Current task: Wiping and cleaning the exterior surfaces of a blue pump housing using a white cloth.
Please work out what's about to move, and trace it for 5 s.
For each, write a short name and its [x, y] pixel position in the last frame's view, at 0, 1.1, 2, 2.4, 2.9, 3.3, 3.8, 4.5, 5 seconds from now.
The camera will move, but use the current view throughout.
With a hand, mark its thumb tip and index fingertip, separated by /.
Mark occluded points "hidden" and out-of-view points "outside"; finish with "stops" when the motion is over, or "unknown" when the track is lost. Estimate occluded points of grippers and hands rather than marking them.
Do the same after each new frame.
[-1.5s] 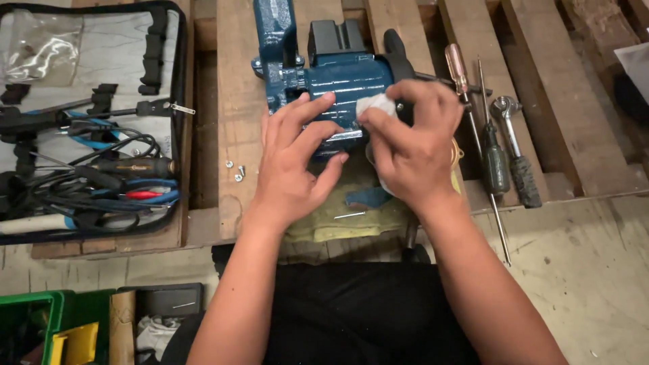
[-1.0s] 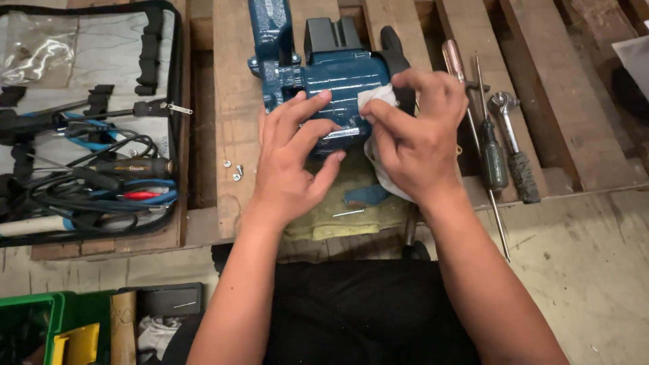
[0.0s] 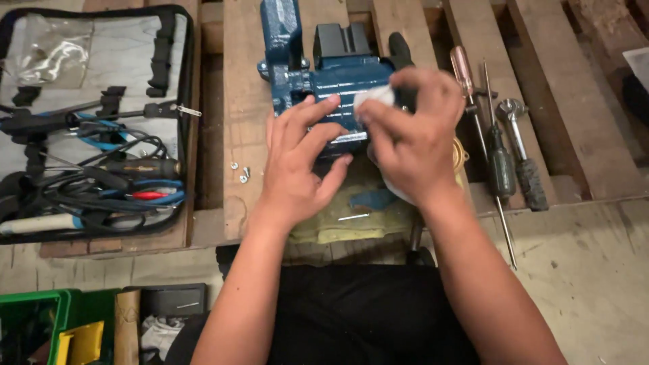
white cloth: [373, 98] [368, 117] [369, 135] [381, 155] [401, 169] [392, 159] [387, 166] [397, 114] [400, 123]
right hand: [367, 107]/[361, 111] [388, 140]/[364, 115] [376, 119]/[345, 88] [379, 128]/[343, 108] [347, 83]/[329, 66] [353, 82]/[330, 66] [375, 96]/[359, 68] [400, 123]/[386, 118] [392, 143]/[392, 135]

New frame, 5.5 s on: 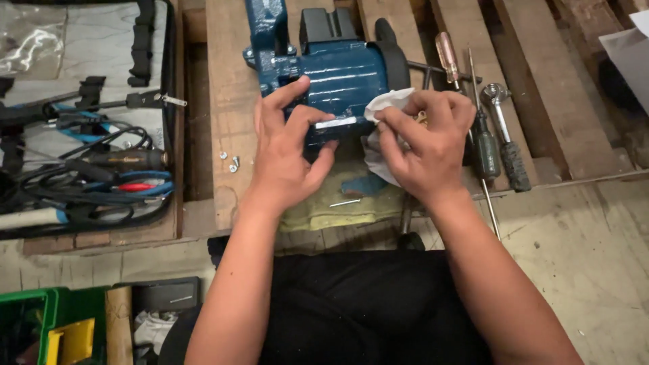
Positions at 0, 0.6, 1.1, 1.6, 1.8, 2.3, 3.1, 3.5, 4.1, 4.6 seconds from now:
white cloth: [383, 109] [397, 150] [381, 109] [381, 108] [377, 111] [383, 112] [373, 111] [370, 108] [366, 109] [383, 109]
right hand: [384, 120]/[381, 117] [421, 105]/[418, 99] [370, 125]/[369, 117] [371, 125]/[368, 118] [376, 124]/[377, 116] [380, 124]/[382, 118] [373, 124]/[372, 119] [358, 126]/[358, 120] [359, 129]/[357, 118] [375, 122]/[380, 116]

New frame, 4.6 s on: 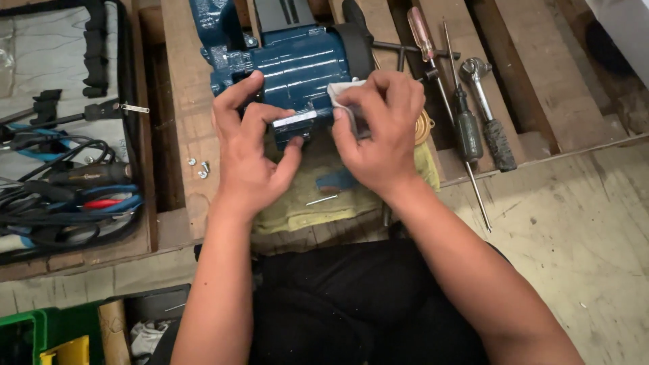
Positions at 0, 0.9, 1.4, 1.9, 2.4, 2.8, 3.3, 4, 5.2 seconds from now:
white cloth: [345, 96] [337, 99] [317, 100] [404, 160] [403, 158] [404, 158] [370, 139] [322, 111] [334, 102]
right hand: [338, 111]/[342, 104] [339, 114]/[329, 110] [321, 105]/[321, 97] [325, 115]/[314, 111] [322, 108]/[314, 108] [326, 113]/[315, 114] [325, 116]/[323, 115] [333, 108]/[327, 110] [333, 109]/[321, 114]

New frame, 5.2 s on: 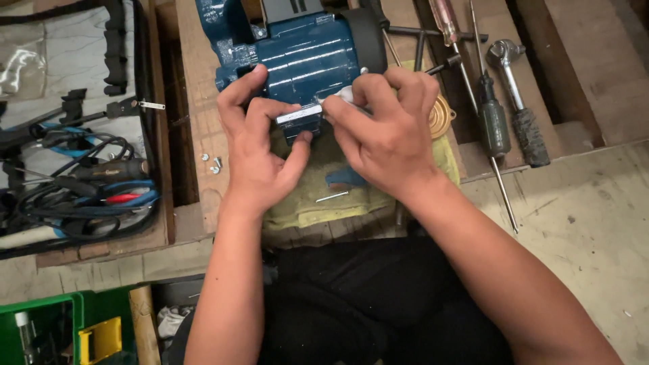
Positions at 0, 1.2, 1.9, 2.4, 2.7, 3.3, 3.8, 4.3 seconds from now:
white cloth: [343, 96] [354, 134] [346, 91] [350, 58] [335, 73] [336, 105] [348, 95] [334, 115]
left hand: [303, 130]/[294, 114] [301, 132]/[292, 114] [304, 132]/[293, 113] [304, 133]/[292, 112] [304, 133]/[292, 112] [304, 132]/[294, 111] [305, 134]/[294, 110] [290, 136]/[246, 109]
right hand: [342, 104]/[330, 109] [350, 102]/[349, 102] [355, 98]/[340, 78] [328, 91]/[331, 44] [329, 99]/[321, 61] [342, 104]/[325, 77] [339, 114]/[329, 76] [338, 92]/[319, 78]

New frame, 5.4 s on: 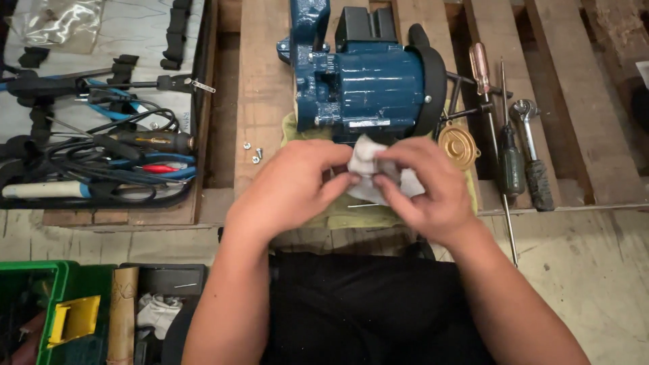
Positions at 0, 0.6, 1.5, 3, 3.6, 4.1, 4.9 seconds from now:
white cloth: [375, 170] [457, 177] [414, 118] [395, 117] [399, 128] [393, 126] [362, 146]
left hand: [350, 180]/[344, 182] [394, 186]/[391, 188] [360, 131]/[366, 120] [358, 130]/[368, 122] [361, 129]/[370, 120] [362, 131]/[371, 122] [350, 130]/[361, 116]
right hand: [378, 179]/[379, 156] [505, 172]/[473, 155] [432, 127]/[413, 116] [394, 121]/[390, 113] [398, 122]/[384, 118] [403, 138]/[393, 130] [369, 163]/[357, 150]

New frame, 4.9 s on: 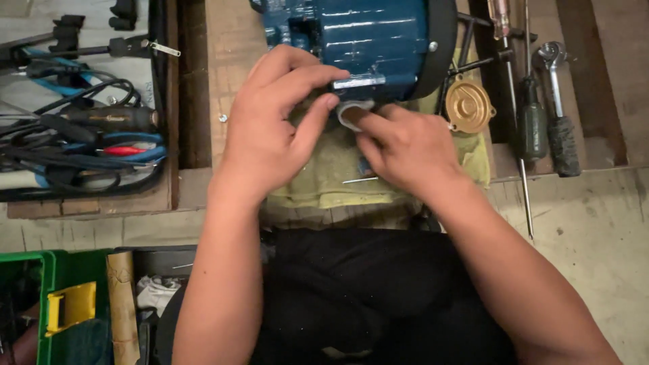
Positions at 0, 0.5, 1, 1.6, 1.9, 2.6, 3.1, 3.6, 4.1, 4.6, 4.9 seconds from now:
white cloth: [353, 112] [350, 107] [357, 108] [353, 110] [375, 110] [382, 107] [379, 107] [380, 104] [357, 109] [357, 110] [364, 109]
right hand: [361, 132]/[347, 116] [353, 134]/[346, 128] [369, 133]/[354, 115] [364, 133]/[350, 122] [384, 131]/[368, 115] [392, 128]/[372, 114] [391, 126]/[367, 115] [388, 124]/[370, 106] [369, 127]/[350, 118] [363, 135]/[358, 128] [376, 129]/[359, 116]

